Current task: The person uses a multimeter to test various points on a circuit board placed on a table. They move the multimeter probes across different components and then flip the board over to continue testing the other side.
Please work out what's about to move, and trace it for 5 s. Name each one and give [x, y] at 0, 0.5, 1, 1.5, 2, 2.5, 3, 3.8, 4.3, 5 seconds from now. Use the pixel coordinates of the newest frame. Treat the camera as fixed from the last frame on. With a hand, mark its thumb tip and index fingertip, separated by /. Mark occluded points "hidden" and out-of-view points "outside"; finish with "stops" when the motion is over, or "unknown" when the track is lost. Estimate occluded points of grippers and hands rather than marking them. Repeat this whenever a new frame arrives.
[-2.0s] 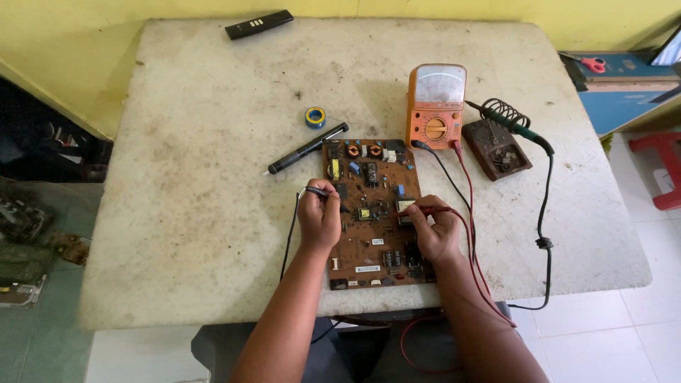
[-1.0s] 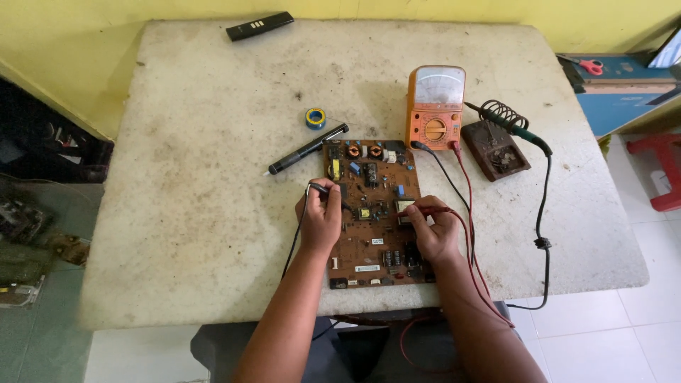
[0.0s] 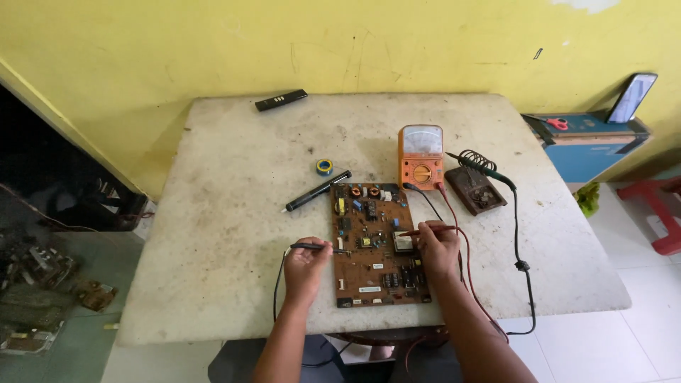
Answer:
black multimeter probe: [313, 247] [319, 250] [324, 254] [328, 254] stops
red multimeter probe: [424, 231] [392, 273] [382, 286] stops
left hand: [330, 248]/[323, 243] [335, 253]/[330, 250] [339, 258]/[335, 256] [342, 260]/[339, 258] [345, 259]/[340, 258] [345, 259]/[342, 258] [345, 258]/[342, 257] [345, 258]/[341, 257] [342, 263]/[338, 261] [346, 264]/[343, 263]
right hand: [420, 226]/[417, 230] [384, 274]/[387, 274] [381, 285]/[385, 294] [380, 286]/[383, 295] [384, 288]/[388, 296] [382, 289]/[384, 296] stops

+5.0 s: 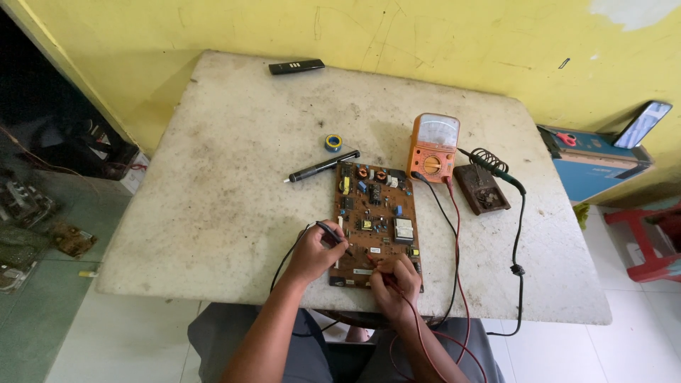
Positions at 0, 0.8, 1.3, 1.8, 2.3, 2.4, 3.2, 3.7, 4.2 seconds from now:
black multimeter probe: [332, 233] [332, 233] [329, 233] [311, 228] [318, 235] [319, 235] [319, 234] [308, 226] [318, 239]
left hand: [347, 243]/[344, 241] [348, 242]/[344, 241] [342, 239]/[339, 239] [326, 232]/[325, 233] [338, 239]/[336, 241] [338, 238]/[336, 241] [341, 237]/[337, 238] [331, 227]/[325, 222] [338, 246]/[332, 245]

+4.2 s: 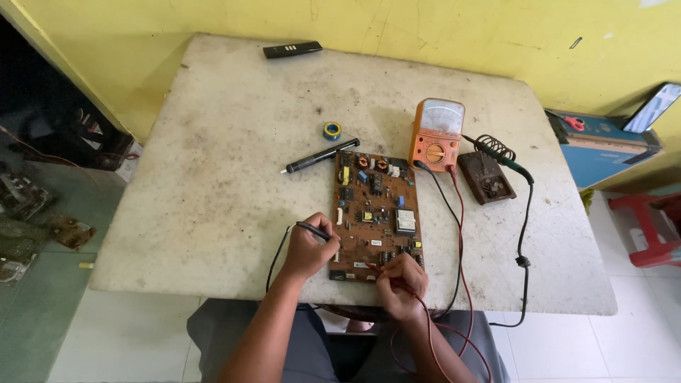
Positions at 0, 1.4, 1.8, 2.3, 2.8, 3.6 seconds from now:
black multimeter probe: [316, 232] [324, 233] [324, 234] [319, 232] [314, 228] [278, 206]
red multimeter probe: [381, 271] [385, 274] [385, 274] [400, 272] [465, 240] [511, 238]
left hand: [337, 239]/[331, 239] [342, 248]/[337, 245] [342, 248]/[338, 245] [341, 243]/[336, 241] [327, 216]/[331, 223] [298, 197]/[291, 197]
right hand: [384, 275]/[389, 282] [384, 273]/[389, 280] [385, 273]/[389, 279] [394, 271]/[402, 277] [473, 243]/[482, 239] [507, 237]/[508, 240]

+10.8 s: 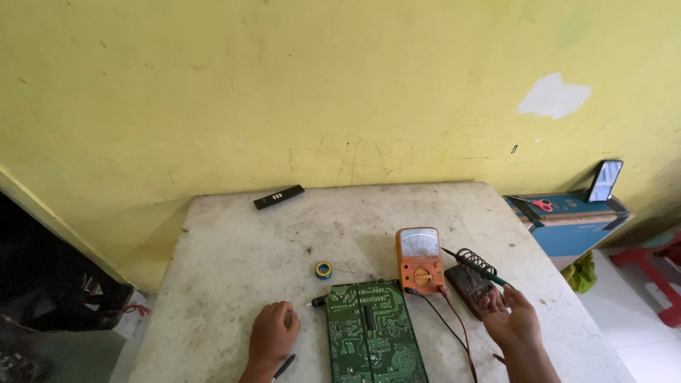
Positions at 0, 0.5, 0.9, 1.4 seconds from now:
green-handled soldering iron: [484, 272] [496, 273] [532, 302] [547, 373]
right hand: [505, 289]/[505, 287] [511, 270]/[509, 273] [569, 307]/[555, 303] [576, 374]/[581, 364]

